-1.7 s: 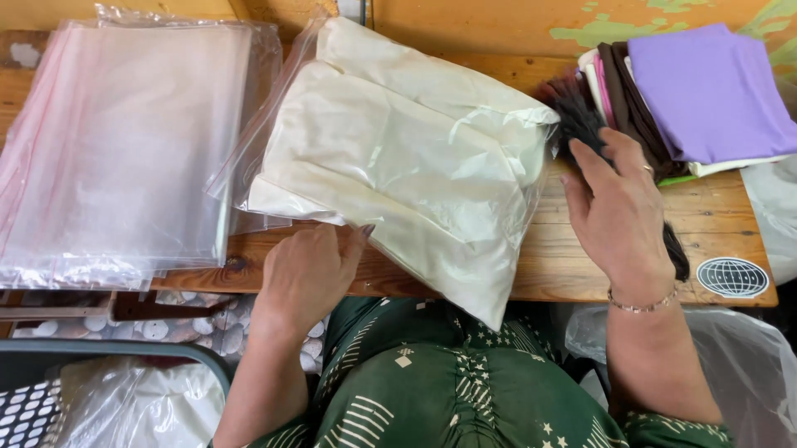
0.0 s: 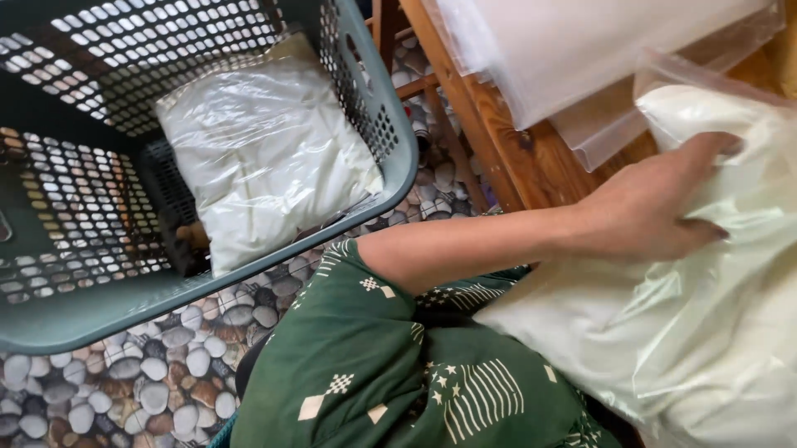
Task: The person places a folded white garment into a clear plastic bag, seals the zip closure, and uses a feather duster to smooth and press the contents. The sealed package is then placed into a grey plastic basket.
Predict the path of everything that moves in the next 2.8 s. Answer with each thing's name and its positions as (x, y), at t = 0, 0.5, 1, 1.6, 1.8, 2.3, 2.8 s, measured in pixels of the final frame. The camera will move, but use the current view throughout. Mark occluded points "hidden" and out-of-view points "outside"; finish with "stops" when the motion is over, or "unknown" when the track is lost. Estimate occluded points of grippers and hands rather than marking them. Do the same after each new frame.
folded white garment in clear plastic bag: (697, 286) (492, 218) (305, 156) (303, 152) (298, 138) (294, 130) (301, 133)

